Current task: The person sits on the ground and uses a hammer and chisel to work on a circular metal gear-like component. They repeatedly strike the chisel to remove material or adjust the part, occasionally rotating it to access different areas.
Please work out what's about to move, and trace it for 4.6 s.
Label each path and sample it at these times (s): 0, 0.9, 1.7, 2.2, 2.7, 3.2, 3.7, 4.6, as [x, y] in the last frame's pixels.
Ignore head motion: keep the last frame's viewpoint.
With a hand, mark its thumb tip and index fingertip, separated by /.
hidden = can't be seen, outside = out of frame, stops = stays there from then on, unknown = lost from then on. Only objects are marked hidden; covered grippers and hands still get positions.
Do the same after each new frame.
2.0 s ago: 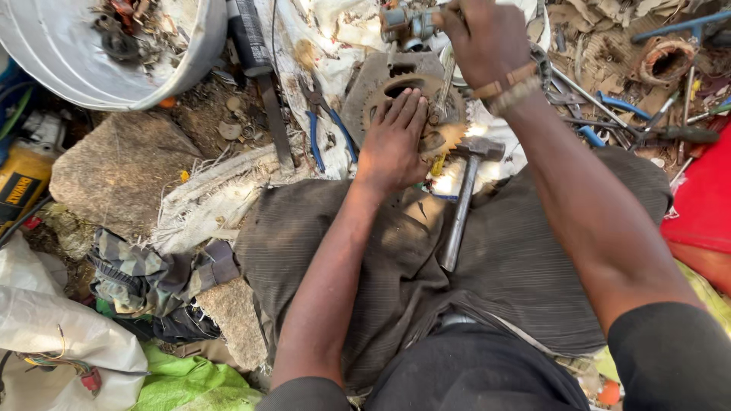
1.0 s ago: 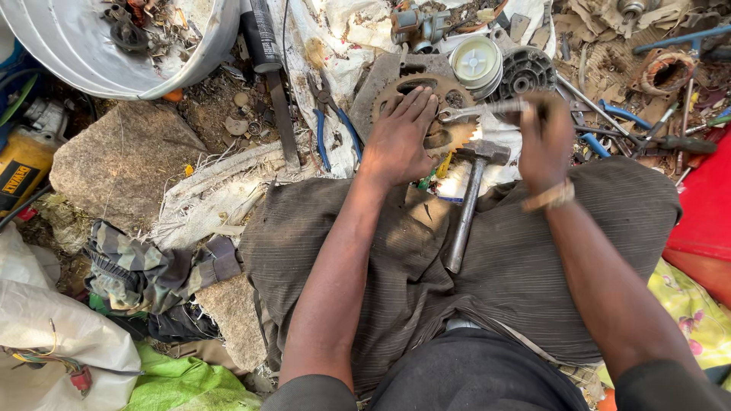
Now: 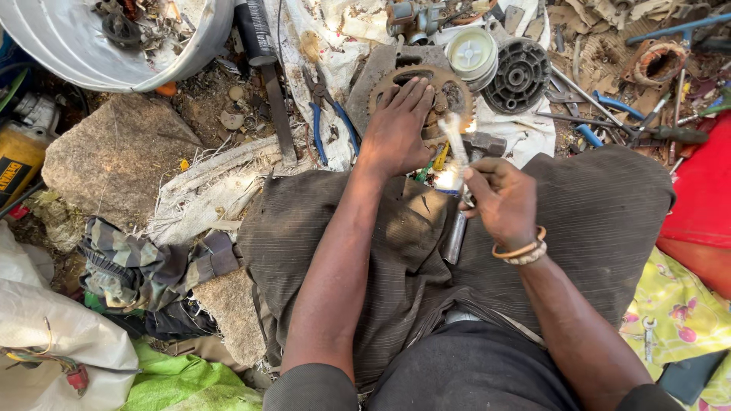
silver open-ended wrench: [459, 158] [480, 133] [481, 120] [447, 159] [474, 139] [469, 66] [516, 200] [471, 161]
left hand: [425, 144]/[426, 87] [417, 149]/[424, 87] [424, 144]/[428, 86] [422, 142]/[431, 86] [419, 143]/[427, 83] [439, 160]/[432, 89] [443, 126]/[443, 111] [454, 108]/[452, 88]
right hand: [467, 170]/[465, 167] [497, 142]/[516, 133] [494, 129]/[516, 114] [448, 171]/[448, 167] [485, 149]/[492, 139] outside [518, 163]/[516, 152] [477, 134]/[471, 142]

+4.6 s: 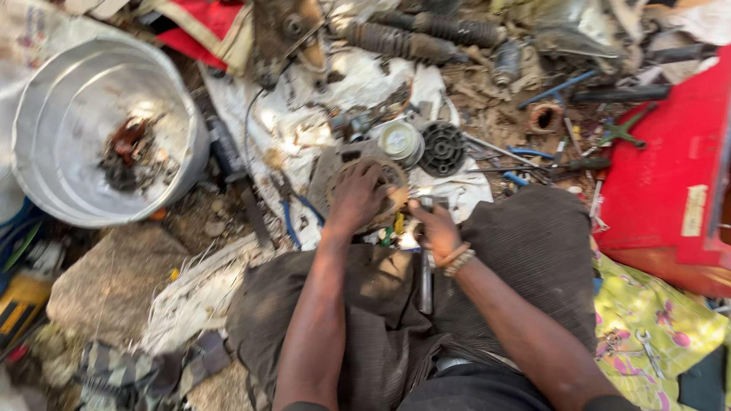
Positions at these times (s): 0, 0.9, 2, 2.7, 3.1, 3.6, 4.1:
rusty toothed sprocket: [368, 194] [371, 192] [364, 193] [349, 201] stops
silver open-ended wrench: [418, 226] [401, 240] [399, 235] [412, 261] [407, 272] [419, 272] hidden
left hand: [386, 189]/[381, 176] [395, 190]/[393, 173] [386, 228]/[379, 194] [348, 244]/[359, 225] outside [258, 249]/[242, 239] [328, 227]/[315, 221]
right hand: [415, 204]/[413, 211] [394, 209]/[384, 211] [404, 202]/[388, 205] [411, 228]/[402, 224] [408, 219]/[398, 224] [417, 211]/[407, 219] [390, 180]/[393, 176]

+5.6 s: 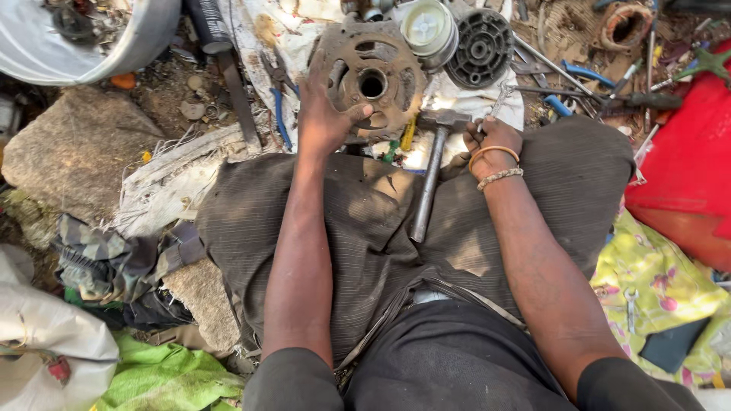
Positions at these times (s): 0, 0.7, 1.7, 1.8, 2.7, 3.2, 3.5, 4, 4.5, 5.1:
silver open-ended wrench: [497, 105] [495, 125] [495, 125] [495, 125] hidden hidden hidden hidden hidden hidden
steel-handled hammer: [433, 171] [433, 171] [460, 166] [456, 183] [451, 198] [471, 194] [501, 178] [523, 173] [594, 171] [612, 236]
long dark steel chisel: [238, 97] [238, 85] [428, 93] [453, 108] [444, 116] [453, 120] [444, 113] [445, 114] [441, 111] [438, 99]
left hand: [377, 111]/[321, 53] [251, 92]/[228, 79] [450, 86]/[455, 82] [473, 112]/[471, 95] [488, 129]/[487, 103] [477, 103]/[460, 106] [478, 107]/[454, 100] [485, 119]/[460, 102] [467, 101]/[449, 93] [464, 94]/[447, 82]
right hand: [490, 122]/[488, 121] [467, 161]/[470, 156] [449, 172]/[456, 145] [447, 172]/[453, 147] [449, 146]/[441, 144] [460, 164]/[455, 176] [480, 186]/[481, 162] [494, 195]/[500, 158] [554, 194]/[566, 179] [611, 202]/[579, 213]

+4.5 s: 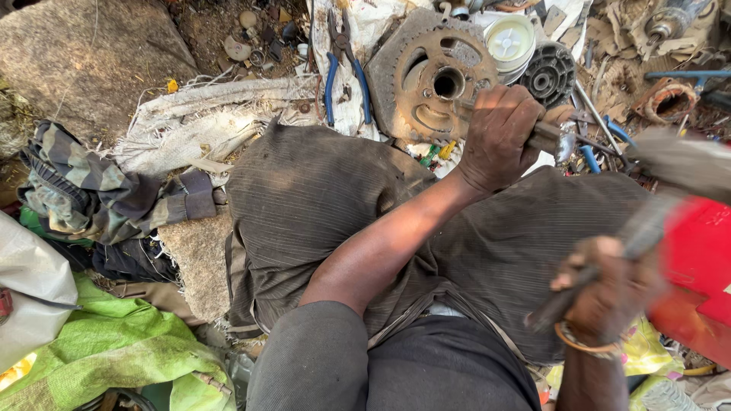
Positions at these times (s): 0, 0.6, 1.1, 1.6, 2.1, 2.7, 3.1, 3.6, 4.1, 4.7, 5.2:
steel-handled hammer: [642, 228] [671, 302] [670, 290] [692, 242] [684, 292] [650, 201] [641, 176] [662, 203] [482, 234] [459, 230] [452, 223]
long dark steel chisel: [514, 128] [515, 115] [516, 111] [518, 121] [523, 105] [515, 103] [513, 107] [516, 107] [312, 17] [290, 12] [323, 57]
left hand: [550, 127]/[536, 114] [547, 118]/[538, 102] [549, 117]/[539, 100] [560, 112]/[551, 106] [559, 103]/[545, 87] [552, 104]/[542, 83] [551, 109]/[540, 95] [558, 101]/[538, 92] outside outside [403, 112]/[423, 93]
right hand: [609, 243]/[622, 231] [704, 277]/[660, 276] [710, 276]/[689, 246] [665, 254]/[673, 207] [718, 275]/[692, 255] [663, 249]/[640, 258] [663, 236]/[638, 241] [636, 235]/[626, 219] [469, 219]/[468, 215] [443, 213]/[450, 186] [526, 137]/[529, 126]

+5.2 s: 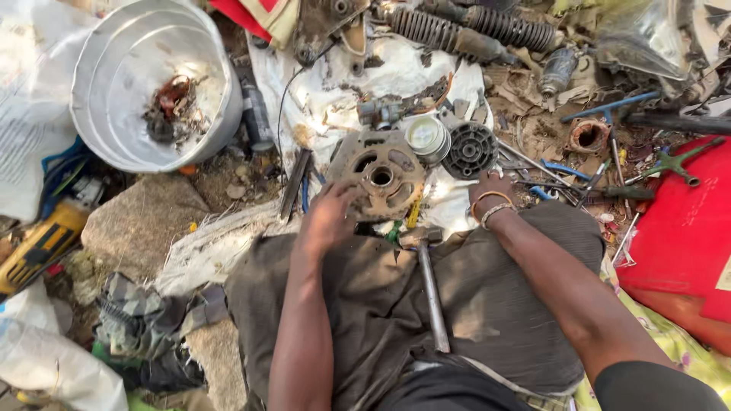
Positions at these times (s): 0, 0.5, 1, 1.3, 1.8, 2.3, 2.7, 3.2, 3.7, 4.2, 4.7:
rusty toothed sprocket: [383, 182] [381, 195] [389, 197] [392, 192] [394, 194] [395, 193] [394, 193] [395, 191] [395, 205] [393, 189] [390, 205]
silver open-ended wrench: hidden [444, 193] [442, 210] [434, 212] [434, 235] [421, 235] [416, 231] [426, 241] [435, 201] [427, 184] [416, 194]
left hand: [351, 214]/[361, 196] [383, 240]/[381, 221] [387, 250]/[386, 235] [389, 244]/[385, 232] [391, 242]/[384, 233] [387, 238]/[389, 231] [384, 237]/[391, 227] [400, 225]/[403, 195] [391, 200]/[392, 201] [388, 180]/[394, 180] [395, 209]/[388, 192]
right hand: [478, 200]/[479, 191] [456, 179]/[459, 182] [443, 203]/[452, 201] [442, 202]/[473, 183] [440, 231]/[454, 236] [421, 237]/[423, 232] [418, 231]/[421, 229] [418, 224]/[425, 205] [428, 188]/[426, 199] [438, 192]/[438, 177] [438, 206]/[418, 192]

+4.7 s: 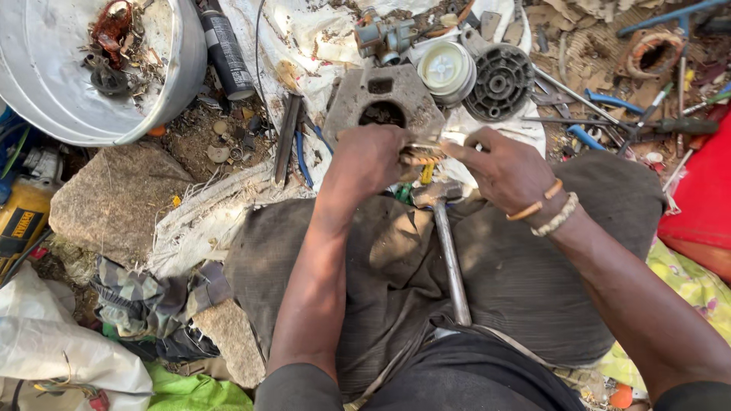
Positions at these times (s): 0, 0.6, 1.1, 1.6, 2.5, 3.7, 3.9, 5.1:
rusty toothed sprocket: [405, 158] [384, 139] [382, 144] [412, 160] [415, 141] [415, 146] [413, 148] [411, 169]
silver open-ended wrench: [440, 147] [433, 150] [440, 151] [434, 151] [468, 124] [460, 126] [459, 127] [460, 140]
steel-handled hammer: [447, 247] [447, 247] [447, 247] [447, 247] [455, 235] [627, 190] [587, 184] [543, 243]
left hand: [414, 168]/[405, 145] [409, 161]/[409, 121] [403, 156]/[406, 147] [424, 163]/[418, 135] [447, 148]/[408, 133] [445, 136]/[413, 134] [443, 136]/[414, 135] [417, 147]/[409, 142]
right hand: [467, 162]/[443, 145] [478, 176]/[444, 150] [475, 172]/[441, 150] [461, 161]/[440, 148] [434, 213]/[432, 213] [581, 201]/[598, 177] [533, 180]/[548, 185] [528, 207]/[534, 195]

